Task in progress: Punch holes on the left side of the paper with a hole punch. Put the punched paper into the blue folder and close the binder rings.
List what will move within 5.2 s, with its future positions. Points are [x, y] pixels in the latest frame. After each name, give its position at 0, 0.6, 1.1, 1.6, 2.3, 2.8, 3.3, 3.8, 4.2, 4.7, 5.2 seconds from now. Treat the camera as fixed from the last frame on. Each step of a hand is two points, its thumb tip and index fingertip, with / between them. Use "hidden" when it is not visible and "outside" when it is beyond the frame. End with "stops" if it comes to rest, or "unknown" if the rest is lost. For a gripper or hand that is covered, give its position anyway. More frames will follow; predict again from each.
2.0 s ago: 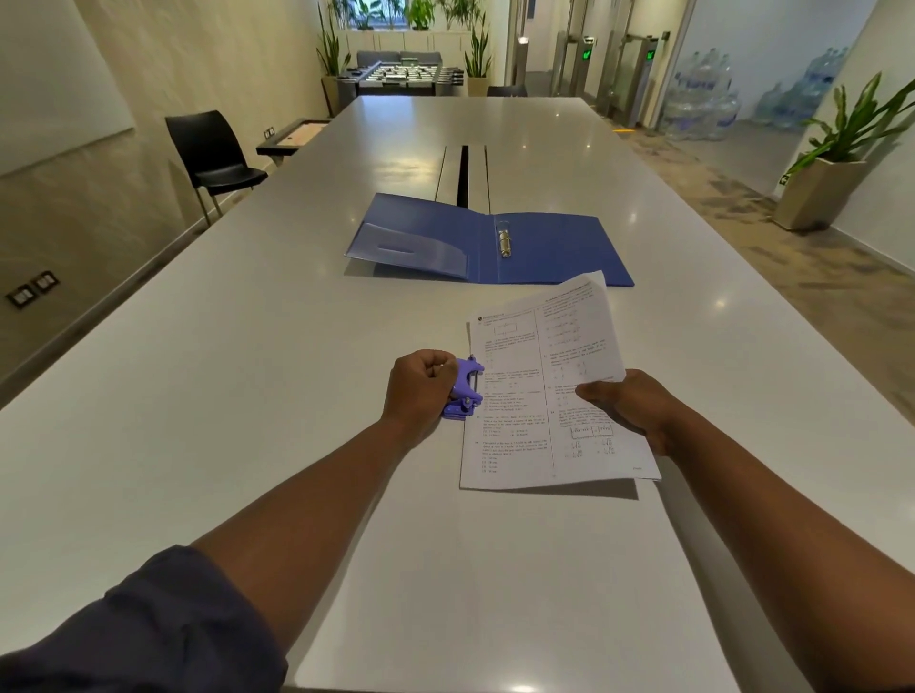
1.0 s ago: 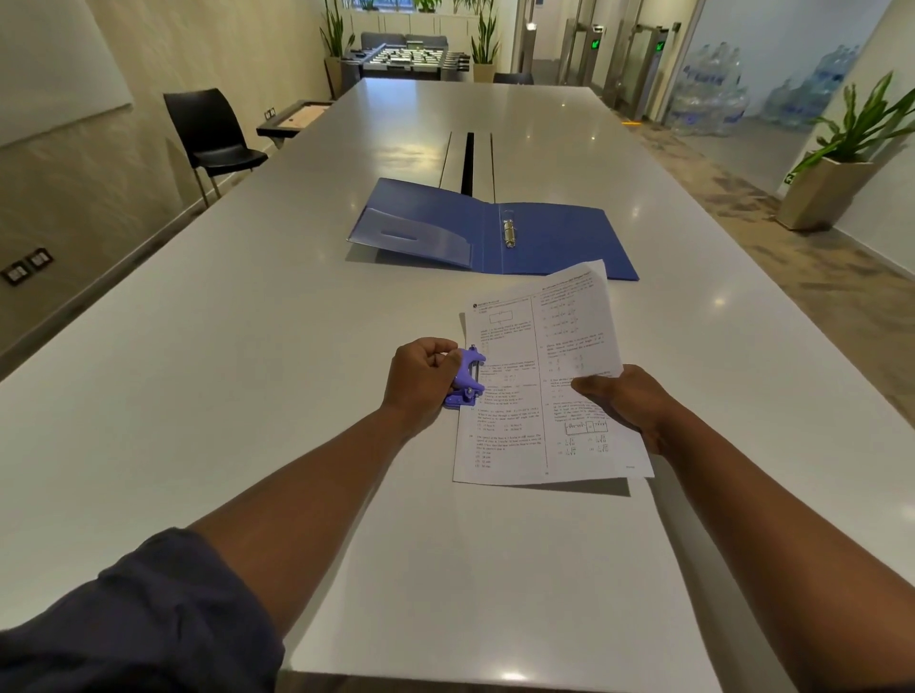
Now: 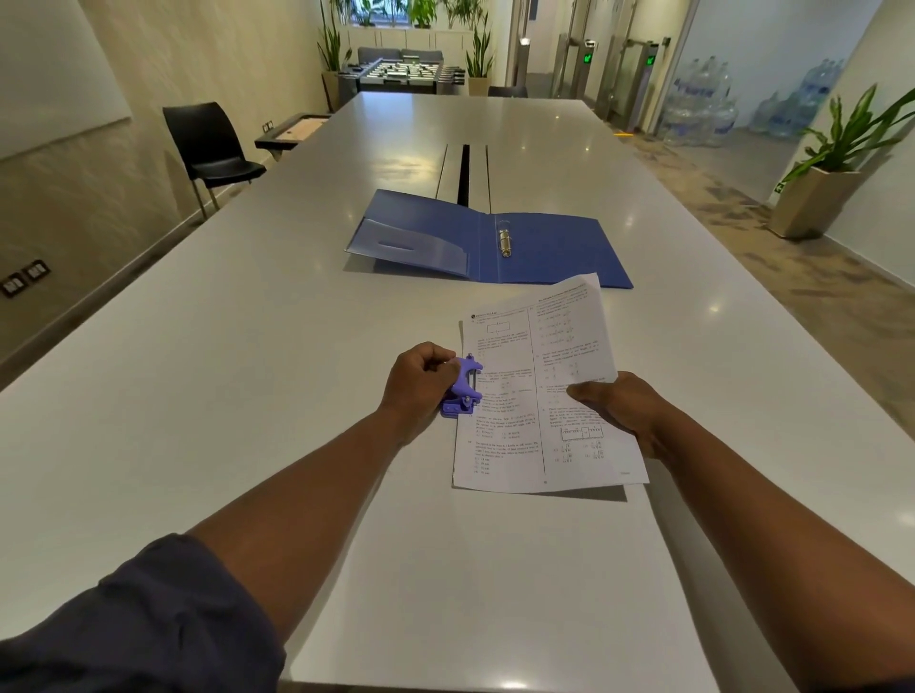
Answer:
printed paper sheets: [540, 394] [542, 393] [543, 393] [541, 395] [592, 392] [718, 404] [804, 445] [806, 452] [798, 448] [806, 443] [806, 443]
left hand: [457, 367]/[455, 367] [453, 375]/[428, 386] [457, 364]/[432, 391] [471, 372]/[442, 390] [472, 345]/[437, 353] [647, 387]/[646, 384] [757, 434]/[744, 403] [784, 429]/[751, 390] [773, 438]/[744, 414] [765, 412]/[733, 384] [606, 366]/[594, 344]
right hand: [571, 393]/[568, 384] [573, 395]/[565, 383] [574, 394]/[565, 384] [572, 393]/[566, 382] [627, 394]/[621, 383] [771, 410]/[757, 398] [879, 448]/[878, 433] [872, 451]/[895, 421] [861, 449]/[871, 420] [877, 430]/[855, 413] [668, 388]/[658, 360]

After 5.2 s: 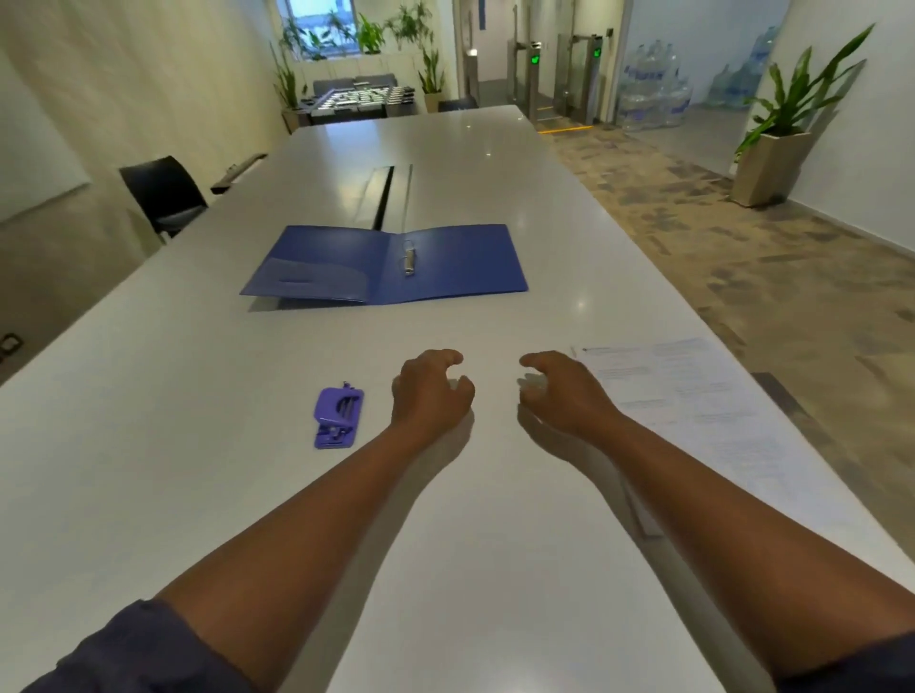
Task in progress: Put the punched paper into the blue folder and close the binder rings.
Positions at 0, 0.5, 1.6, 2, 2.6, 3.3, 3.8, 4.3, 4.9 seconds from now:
purple hole punch: [339, 416] [340, 415] [110, 423] [111, 427] [110, 428] [113, 425] [94, 420] [98, 428] [98, 428]
left hand: [464, 378]/[457, 357] [339, 395]/[328, 391] [94, 411]/[101, 402] [93, 411]/[97, 402] [93, 407]/[94, 401] [89, 408]/[93, 401] [78, 409]/[69, 394] [261, 422]/[261, 407] [349, 353]/[346, 343]
right hand: [527, 391]/[524, 363] [343, 446]/[360, 379] [81, 450]/[112, 414] [77, 454]/[119, 409] [64, 457]/[118, 391] [65, 455]/[116, 399] [84, 449]/[144, 391] [266, 433]/[288, 393] [427, 360]/[447, 364]

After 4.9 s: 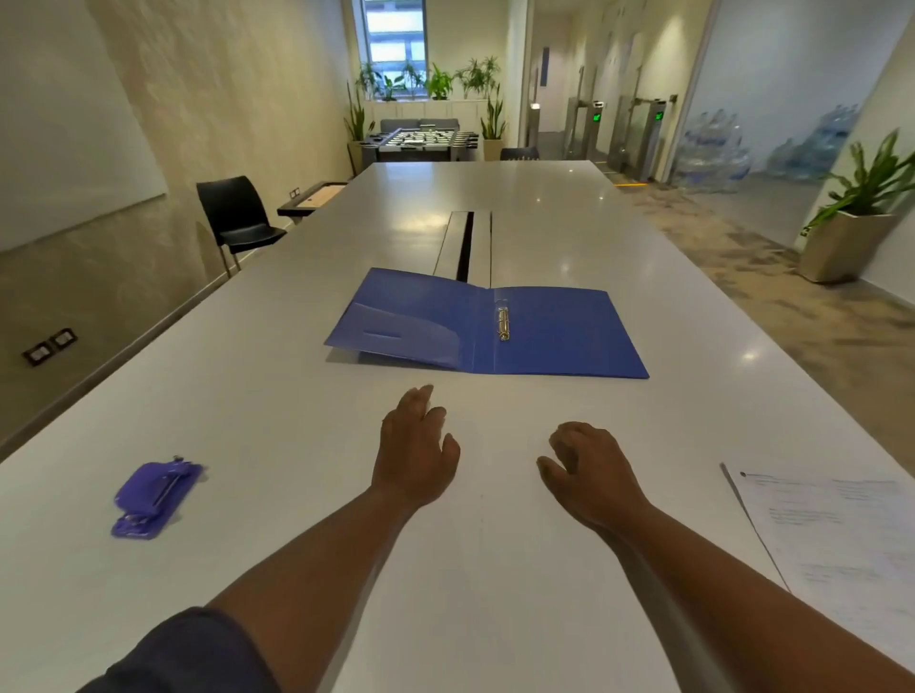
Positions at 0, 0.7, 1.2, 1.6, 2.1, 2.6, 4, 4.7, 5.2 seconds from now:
blue ring binder: [490, 327] [490, 329] [490, 344] [484, 391] [485, 446] [473, 473] [467, 535] stops
left hand: [447, 436]/[440, 419] [468, 388]/[451, 350] [467, 402]/[453, 375] [450, 463]/[440, 434] [452, 532]/[430, 526] [432, 570]/[404, 588] [489, 556]/[479, 508] [483, 553]/[479, 513] [488, 558]/[492, 506]
right hand: [545, 461]/[574, 472] [526, 394]/[549, 354] [528, 407]/[551, 380] [539, 474]/[560, 479] [541, 541]/[573, 571] [499, 514]/[532, 509] [501, 548]/[523, 576] [506, 540]/[526, 515] [496, 559]/[509, 551]

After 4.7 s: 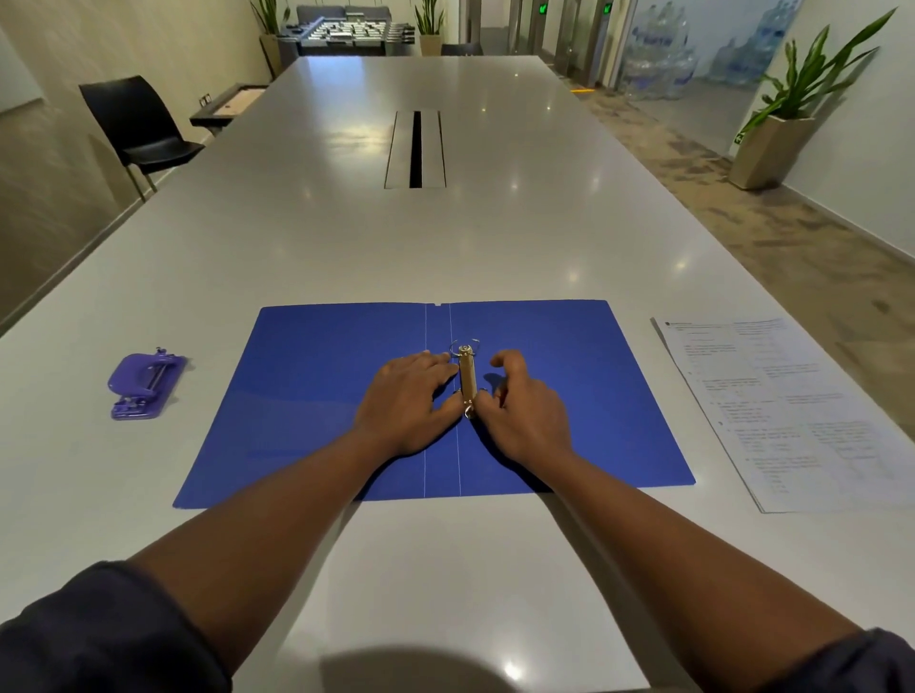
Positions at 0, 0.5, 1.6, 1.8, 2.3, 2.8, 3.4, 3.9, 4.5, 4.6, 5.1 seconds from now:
printed paper sheets: [772, 404] [772, 404] [772, 404] [772, 404] [719, 410] [738, 397] [658, 278] [593, 278] [543, 331] [539, 334] [551, 348]
left hand: [463, 391]/[455, 369] [466, 394]/[465, 363] [766, 415]/[749, 392] [763, 428]/[725, 431] [759, 431]/[727, 420] [754, 429]/[728, 395] [615, 272]/[622, 262] [527, 277]/[541, 268] [471, 373]/[471, 358] [466, 375]/[466, 363] [468, 382]/[467, 378]
right hand: [481, 380]/[496, 363] [473, 395]/[483, 392] [803, 403]/[831, 396] [819, 418]/[861, 415] [823, 415]/[865, 414] [887, 393]/[869, 390] [777, 305]/[766, 301] [656, 297]/[651, 287] [606, 309]/[594, 306] [598, 310]/[587, 308] [604, 316]/[594, 317]

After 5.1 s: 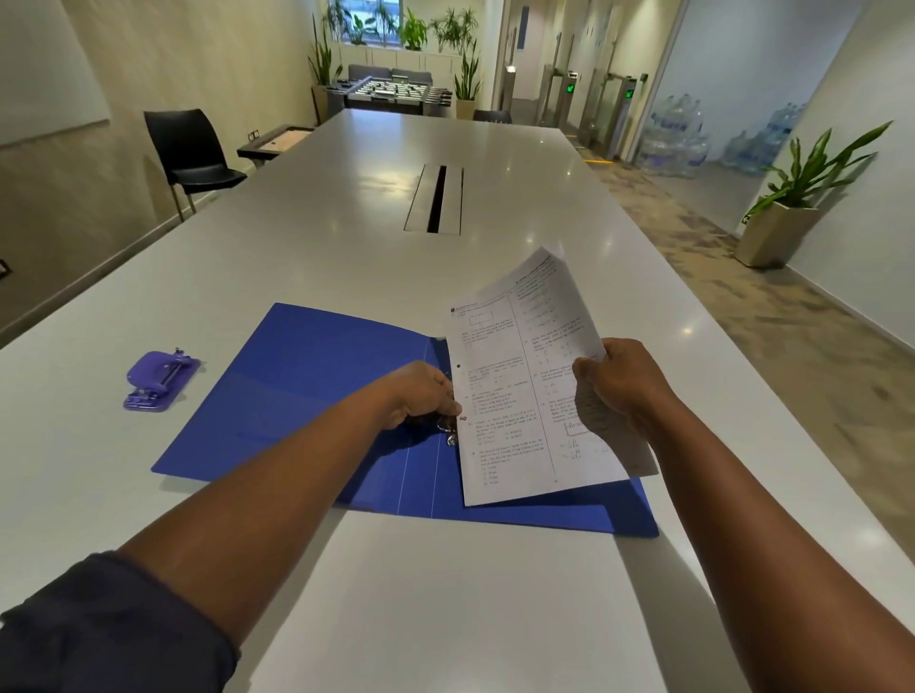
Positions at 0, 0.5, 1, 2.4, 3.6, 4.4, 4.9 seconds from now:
printed paper sheets: [536, 389] [534, 391] [537, 388] [529, 431] stops
left hand: [455, 411]/[455, 408] [448, 367]/[453, 373] [459, 368]/[456, 358] [436, 428]/[441, 409] [441, 425]/[440, 428] [302, 375]/[268, 361] [241, 325]/[240, 324]
right hand: [585, 363]/[575, 363] [583, 374]/[574, 377] [587, 375]/[579, 376] [472, 422]/[474, 400] [467, 426]/[469, 443] [460, 412]/[461, 431] [459, 412]/[462, 426]

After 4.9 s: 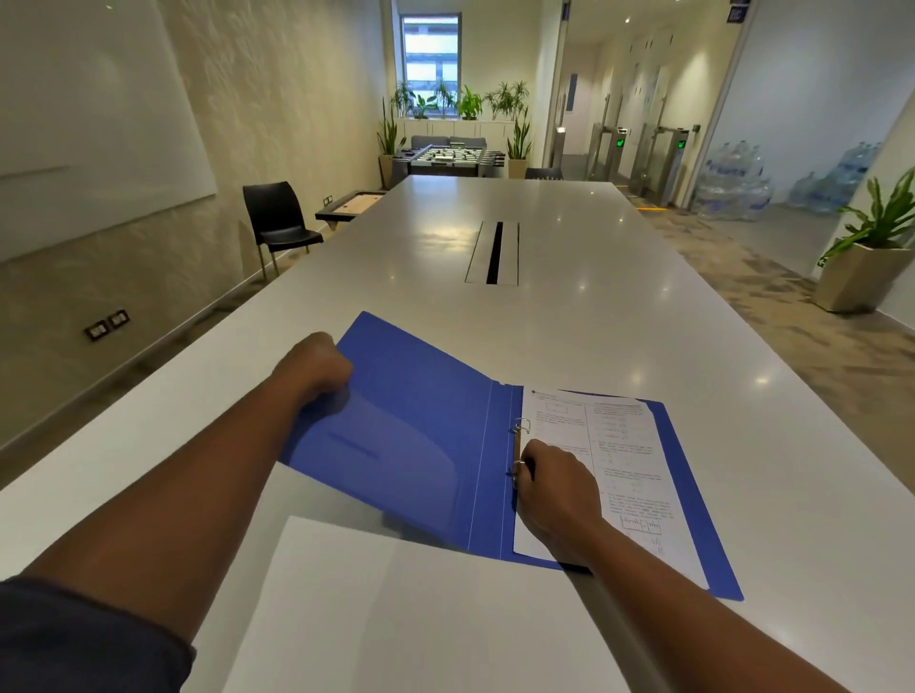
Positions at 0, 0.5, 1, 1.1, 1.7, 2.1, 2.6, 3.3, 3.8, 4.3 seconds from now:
printed paper sheets: [600, 477] [600, 477] [600, 477] [600, 477] [612, 548] hidden hidden hidden hidden hidden
blue ring binder: [497, 457] [500, 455] [537, 451] [553, 432] [604, 455] [598, 468] [596, 466] [566, 430] [545, 424] [559, 445]
left hand: [331, 369]/[330, 368] [416, 299]/[424, 300] [535, 298]/[528, 320] [558, 333]/[543, 334] [556, 441]/[557, 413] [563, 454]/[513, 420] [561, 447]/[529, 437] [520, 419]/[499, 399] [500, 411]/[482, 393] [505, 425]/[488, 413]
right hand: [524, 456]/[526, 470] [519, 454]/[518, 464] [578, 399]/[567, 405] [609, 377]/[591, 385] [677, 455]/[685, 444] [628, 489]/[671, 483] [626, 495]/[668, 487] [626, 451]/[640, 439] [605, 442]/[615, 431] [616, 456]/[627, 446]

